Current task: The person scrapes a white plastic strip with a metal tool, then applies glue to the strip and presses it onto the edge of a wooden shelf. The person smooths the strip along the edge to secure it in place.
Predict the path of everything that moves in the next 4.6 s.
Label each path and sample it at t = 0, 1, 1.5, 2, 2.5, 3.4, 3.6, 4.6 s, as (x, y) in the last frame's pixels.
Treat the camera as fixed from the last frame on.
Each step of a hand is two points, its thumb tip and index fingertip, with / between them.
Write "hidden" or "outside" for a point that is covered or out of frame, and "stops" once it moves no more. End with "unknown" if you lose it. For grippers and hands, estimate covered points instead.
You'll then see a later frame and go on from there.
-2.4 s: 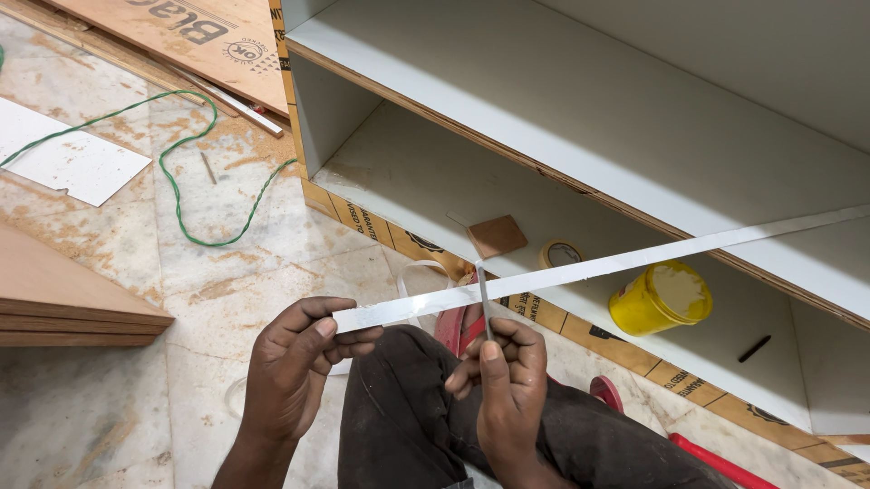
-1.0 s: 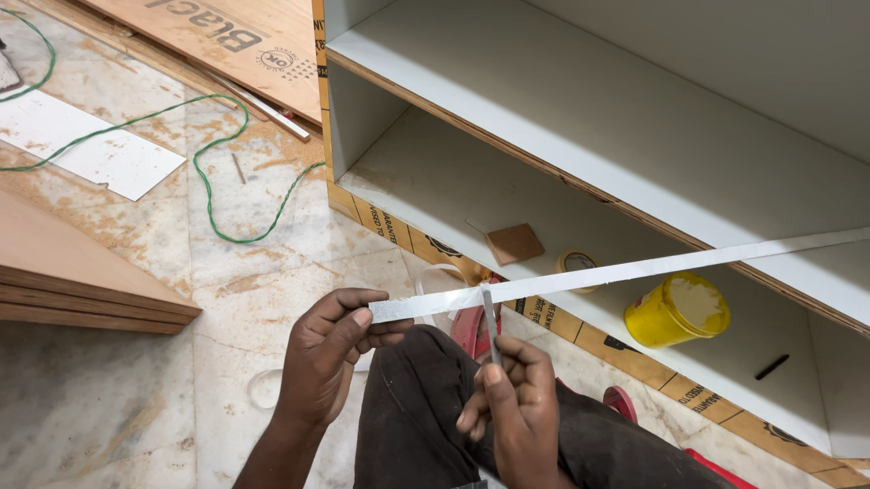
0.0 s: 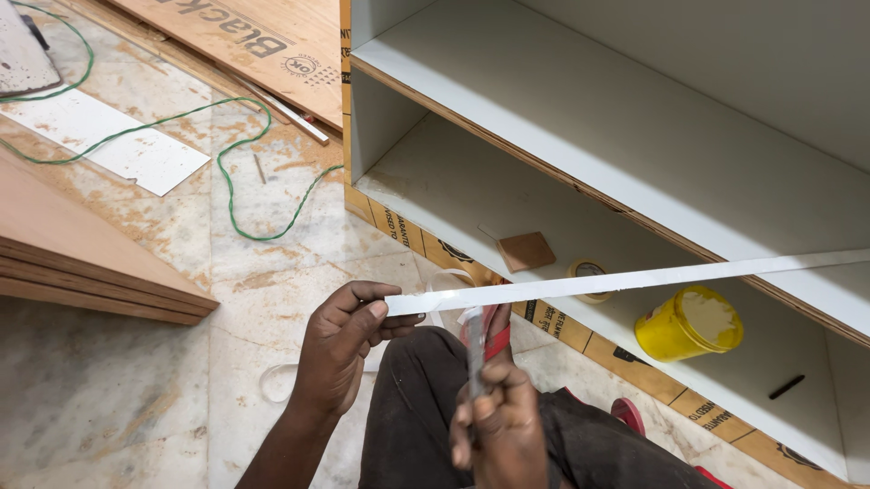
long white edge-banding strip: (659, 277) (653, 281) (651, 280) (650, 280) (652, 282) (645, 285) (640, 284) (630, 286)
flat metal scraper blade: (474, 353) (455, 333) (479, 333) (468, 322) (447, 323) (447, 337) (451, 335) (426, 353)
right hand: (482, 398)/(483, 373) (441, 363)/(453, 353) (481, 372)/(485, 348) (467, 360)/(469, 338) (441, 363)/(453, 337) (456, 377)/(455, 344) (461, 373)/(457, 344) (437, 382)/(438, 351)

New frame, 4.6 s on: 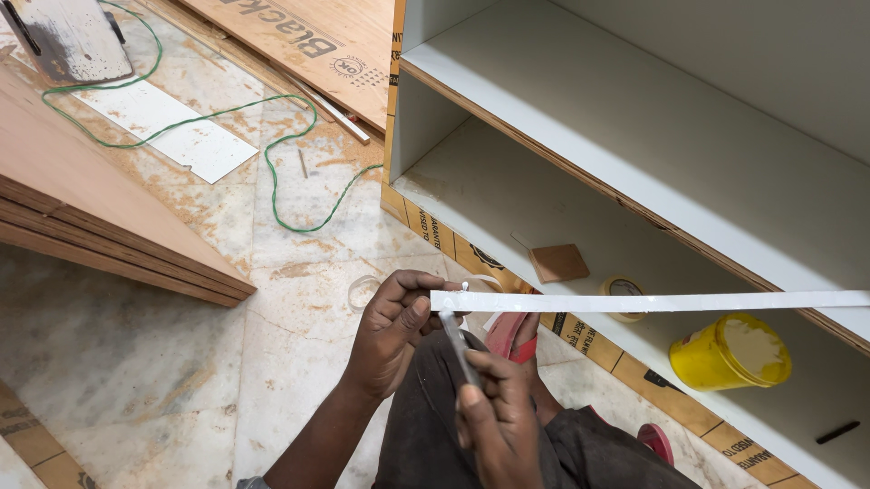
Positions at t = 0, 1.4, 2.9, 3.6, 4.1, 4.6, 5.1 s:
long white edge-banding strip: (680, 303) (661, 307) stops
flat metal scraper blade: (459, 353) (445, 338) (480, 341) (498, 338) (477, 365) (464, 358) (501, 341)
left hand: (420, 298)/(433, 283) (442, 315)/(432, 268) (446, 312)/(441, 267) stops
right hand: (470, 383)/(471, 353) (446, 370)/(453, 337) (487, 370)/(487, 339) (520, 376)/(508, 340) (507, 392)/(482, 370) (495, 375)/(467, 364) (516, 373)/(516, 342)

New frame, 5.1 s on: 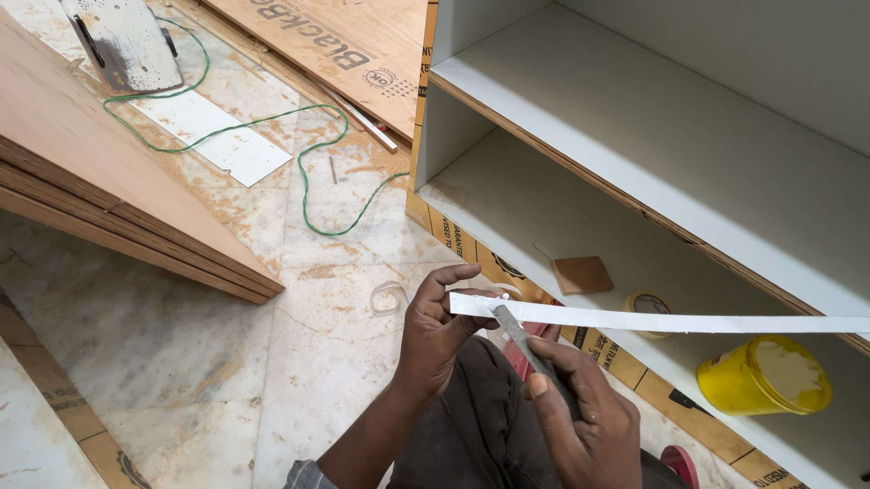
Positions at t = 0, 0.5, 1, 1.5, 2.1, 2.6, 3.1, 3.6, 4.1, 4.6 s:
long white edge-banding strip: (693, 323) (694, 322) (706, 319) (714, 320) stops
flat metal scraper blade: (526, 345) (475, 338) (534, 360) (578, 343) (593, 343) (578, 338) (554, 299) (535, 295) (525, 295) (547, 313)
left hand: (476, 310)/(474, 269) (484, 311)/(474, 268) (480, 307)/(476, 267) (492, 308)/(480, 271) (488, 309)/(478, 266) (490, 307)/(479, 263) (492, 309)/(482, 260) (491, 310)/(481, 256) (494, 308)/(482, 254) (490, 305)/(481, 284)
right hand: (541, 377)/(541, 347) (488, 369)/(487, 336) (549, 397)/(551, 366) (595, 381)/(592, 349) (620, 355)/(585, 337) (593, 373)/(586, 344) (570, 328)/(559, 305) (548, 327)/(547, 303) (542, 334)/(544, 308) (568, 345)/(566, 323)

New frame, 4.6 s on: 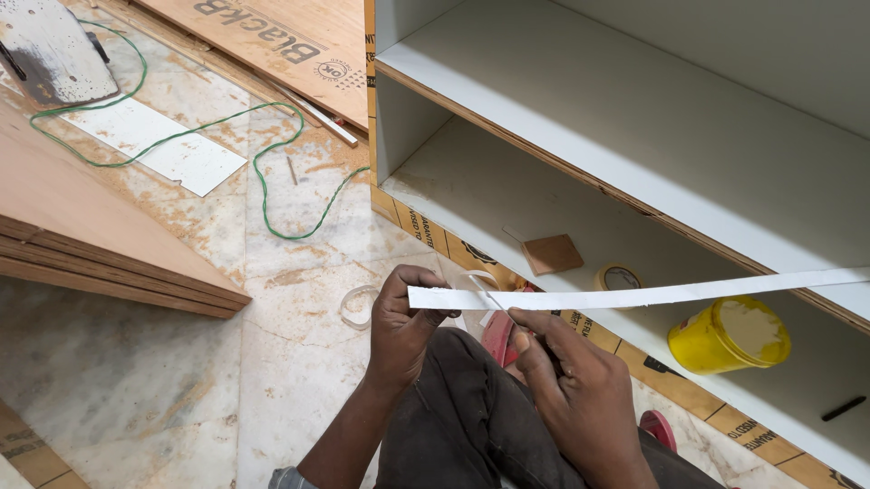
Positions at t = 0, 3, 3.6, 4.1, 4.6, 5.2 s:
long white edge-banding strip: (663, 295) (713, 275) (650, 269) (652, 209) (702, 219) (665, 220)
flat metal scraper blade: (500, 307) hidden hidden (771, 310) stops
left hand: (446, 303)/(437, 282) (437, 275)/(443, 257) (438, 269)/(451, 250) (560, 257)/(540, 208) (611, 219)/(607, 194) (530, 198)/(526, 190)
right hand: (522, 337)/(520, 314) (795, 292)/(767, 270) (781, 265)/(763, 246) (712, 218)/(690, 199) (688, 222)/(661, 201) outside/(868, 302)

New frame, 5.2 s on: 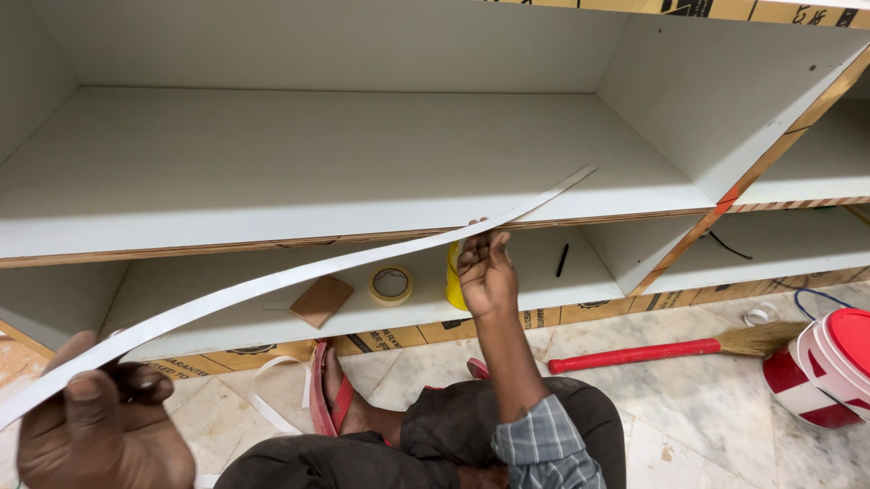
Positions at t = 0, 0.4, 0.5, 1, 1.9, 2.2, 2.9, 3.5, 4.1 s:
long white edge-banding strip: (299, 274) (314, 275) (314, 270) (395, 296) (383, 284) (399, 273) (377, 264) (390, 300) (382, 250)
left hand: (95, 383)/(100, 366) (65, 382)/(79, 363) (71, 376)/(87, 354) (120, 337)/(143, 311) (119, 316)/(120, 312) (160, 307)/(170, 302) (160, 291)/(162, 295) (199, 281)/(195, 280) (237, 268)/(212, 267)
right hand: (506, 234)/(485, 223) (528, 219)/(512, 211) (530, 220)/(514, 210) (639, 286)/(631, 283) (598, 257)/(599, 256) (600, 242)/(598, 250) (574, 238)/(565, 245) (545, 236)/(544, 242) (541, 232)/(542, 242)

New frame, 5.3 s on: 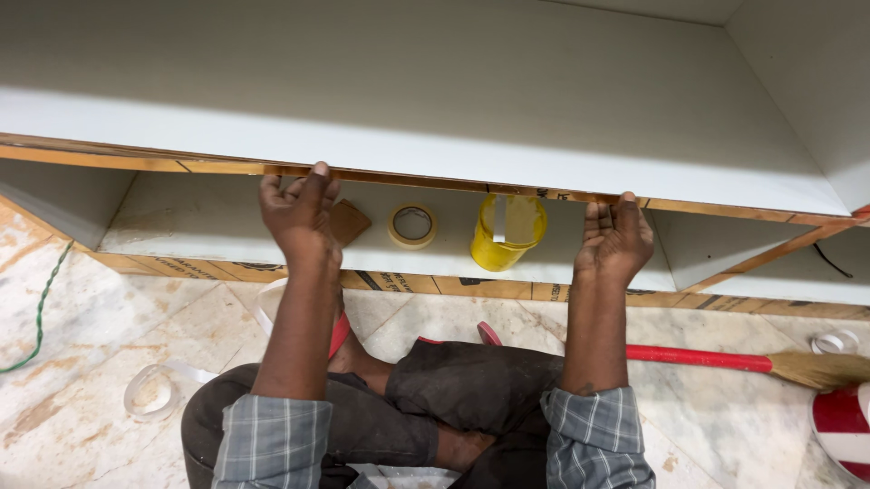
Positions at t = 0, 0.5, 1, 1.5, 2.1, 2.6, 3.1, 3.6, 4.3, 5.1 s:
long white edge-banding strip: (435, 182) (422, 181) (424, 182) (423, 182) (400, 179) (377, 174) (346, 170) (305, 155) stops
left hand: (324, 169)/(278, 170) (330, 165)/(274, 166) (329, 162)/(279, 164) (330, 163)/(286, 162) (330, 166)/(293, 160) (335, 165)/(295, 167) (145, 150)/(134, 158) (29, 111)/(7, 126) outside outside
right hand: (630, 190)/(625, 203) (632, 193)/(624, 201) (626, 190)/(622, 204) (629, 194)/(615, 205) (463, 198)/(474, 190) (414, 179)/(424, 176) (244, 176)/(221, 143) (183, 144)/(173, 129) (193, 149)/(181, 129) (189, 153)/(176, 131)

